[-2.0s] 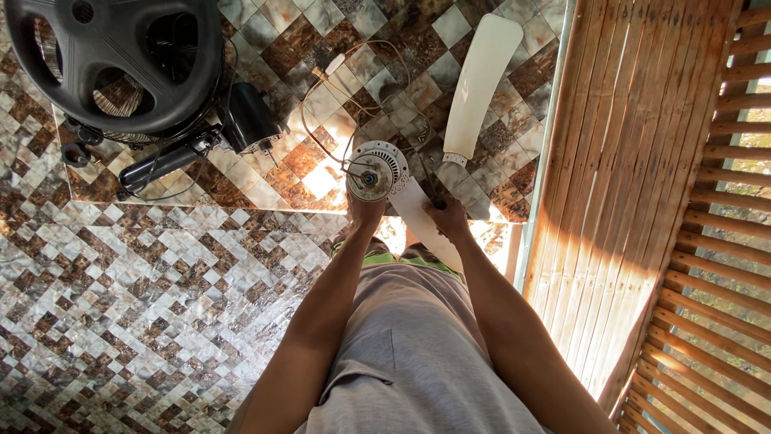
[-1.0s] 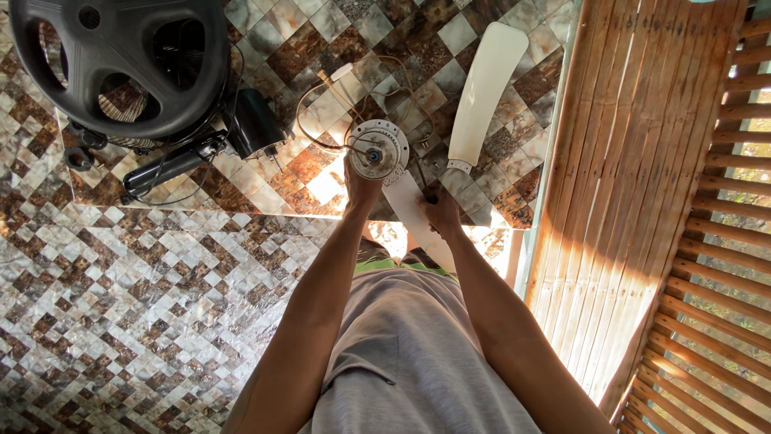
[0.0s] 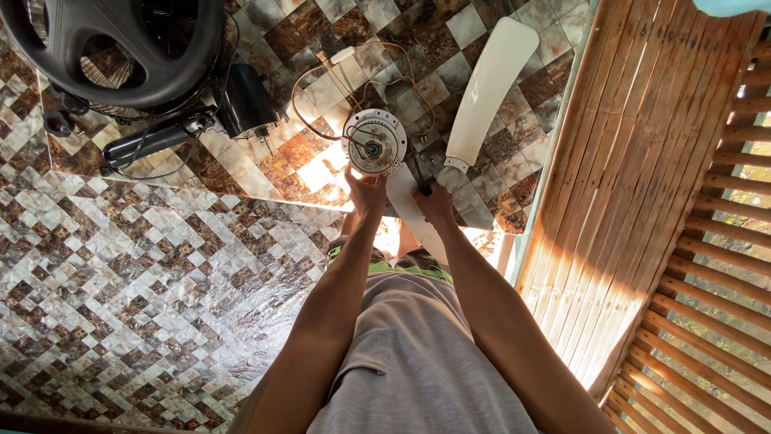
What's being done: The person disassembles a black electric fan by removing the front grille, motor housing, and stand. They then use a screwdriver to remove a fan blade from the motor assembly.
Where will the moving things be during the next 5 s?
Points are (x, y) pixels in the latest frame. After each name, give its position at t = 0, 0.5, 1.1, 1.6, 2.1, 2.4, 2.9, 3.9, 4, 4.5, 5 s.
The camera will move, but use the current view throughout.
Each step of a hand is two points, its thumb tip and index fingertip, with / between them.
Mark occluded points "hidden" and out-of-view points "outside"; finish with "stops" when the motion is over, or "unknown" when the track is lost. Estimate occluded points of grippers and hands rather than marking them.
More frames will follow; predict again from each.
black and orange screwdriver: (420, 180) (420, 179) (416, 169) (413, 166) (412, 164) (411, 162) (411, 162) (435, 173) (436, 172) (434, 163) (404, 175)
left hand: (385, 174)/(346, 168) (385, 170)/(354, 166) (387, 174)/(356, 165) (382, 172)/(357, 166) (368, 170)/(369, 169) (368, 166)/(369, 168) (369, 168)/(372, 171) (379, 171)/(373, 164) stops
right hand: (412, 190)/(420, 195) (410, 188)/(421, 197) (405, 172)/(415, 183) (401, 168)/(412, 178) (398, 167)/(414, 182) (396, 166)/(413, 178) (397, 165)/(414, 175) (428, 176)/(435, 177) (428, 174)/(437, 175) (428, 167)/(436, 166) (391, 175)/(391, 177)

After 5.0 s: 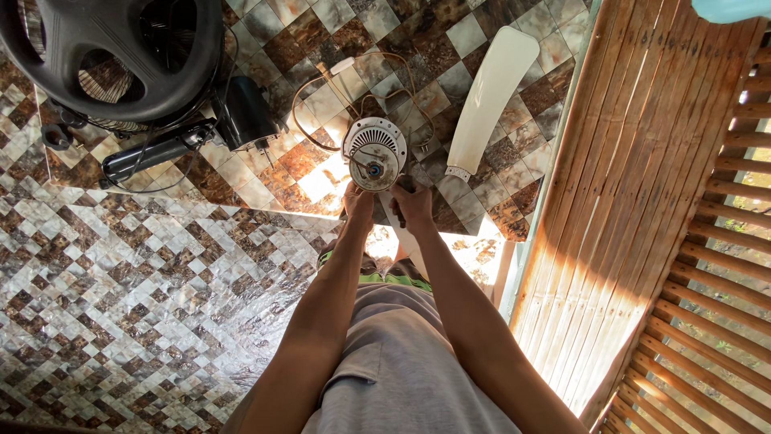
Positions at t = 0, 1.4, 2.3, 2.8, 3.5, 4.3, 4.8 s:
black and orange screwdriver: (405, 186) (397, 197) (385, 220) (385, 218) (384, 212) stops
right hand: (392, 186)/(392, 187) (383, 195)/(387, 202) (383, 233)/(391, 213) (385, 234)/(388, 212) (394, 233)/(387, 205) stops

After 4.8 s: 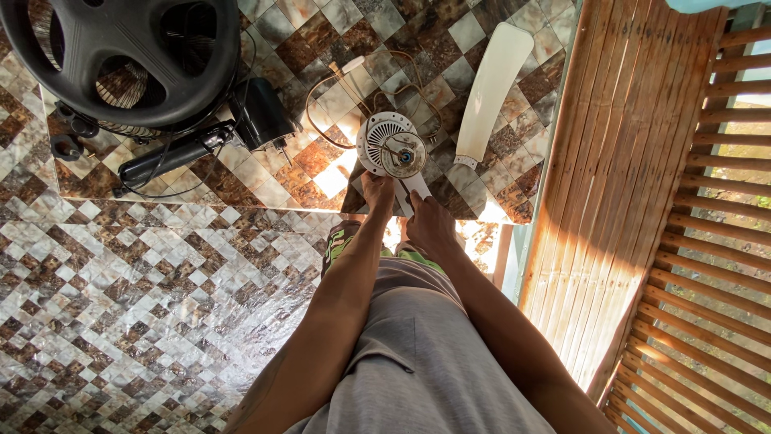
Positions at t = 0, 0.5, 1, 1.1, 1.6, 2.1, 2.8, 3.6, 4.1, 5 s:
right hand: (418, 216)/(414, 190) (418, 217)/(415, 190) (416, 209)/(409, 192) (413, 207)/(411, 195) (411, 207)/(419, 183) (405, 197)/(411, 186) (407, 207)/(415, 186) (402, 200)/(410, 190) (405, 203)/(409, 189) (392, 198)/(398, 188)

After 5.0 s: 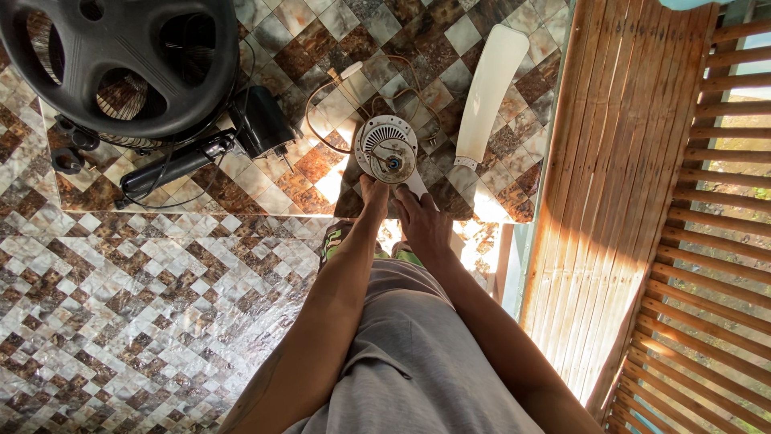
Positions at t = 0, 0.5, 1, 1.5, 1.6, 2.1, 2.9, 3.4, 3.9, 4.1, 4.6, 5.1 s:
right hand: (396, 202)/(401, 192) (397, 204)/(415, 201) (410, 210)/(406, 189) (397, 207)/(411, 189) (399, 209)/(407, 189) (404, 208)/(405, 186) (394, 208)/(407, 191) (400, 205)/(408, 191) stops

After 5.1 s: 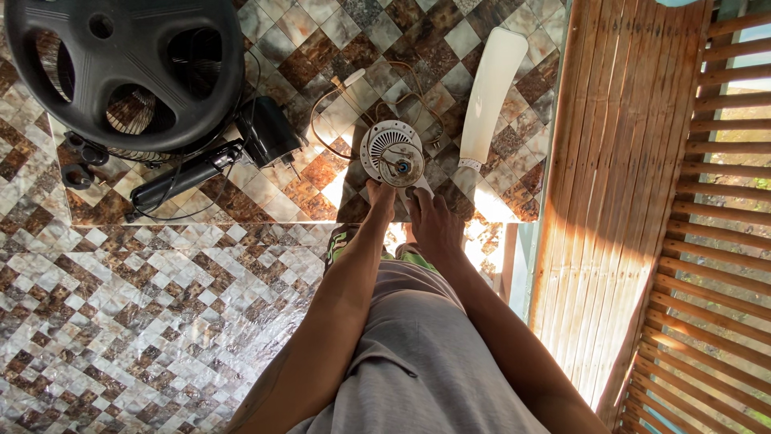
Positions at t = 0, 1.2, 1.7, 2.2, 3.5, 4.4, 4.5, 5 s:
black and orange screwdriver: (411, 195) (413, 196) (411, 198) (411, 198) (470, 197) (486, 183) (487, 180) (486, 175)
left hand: (395, 178)/(384, 179) (395, 178)/(383, 180) (394, 177)/(382, 180) (395, 178)/(382, 179) (395, 175)/(381, 178) (443, 156)/(435, 158) (441, 152)/(436, 153) (443, 143)/(435, 150)
right hand: (408, 205)/(416, 193) (413, 208)/(415, 190) (410, 211)/(411, 199) (411, 210)/(416, 195) (464, 195)/(473, 200) (494, 194)/(499, 195) (495, 193)/(500, 193) (497, 188)/(498, 180)

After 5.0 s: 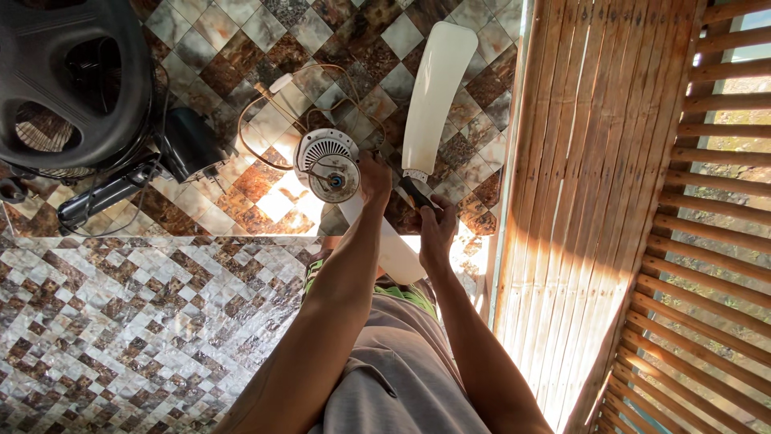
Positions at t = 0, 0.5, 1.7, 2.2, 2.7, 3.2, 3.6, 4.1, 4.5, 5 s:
black and orange screwdriver: (416, 193) (418, 197) (416, 233) (418, 231) (415, 243) (406, 246) (397, 240) (377, 236) (370, 234) (360, 230)
left hand: (379, 153)/(373, 160) (379, 158)/(375, 161) (361, 172)/(367, 173) (360, 175)/(365, 174) (360, 183)/(365, 185) (354, 186)/(360, 189) (351, 183)/(355, 181) (346, 185)/(349, 183) (349, 185)/(354, 184) (351, 181)/(355, 182)
right hand: (426, 208)/(431, 198) (428, 212)/(424, 201) (435, 248)/(426, 236) (437, 247)/(429, 233) (427, 258)/(423, 239) (416, 258)/(407, 244) (407, 251)/(406, 231) (387, 256)/(387, 233) (378, 256)/(377, 233) (365, 249)/(362, 226)

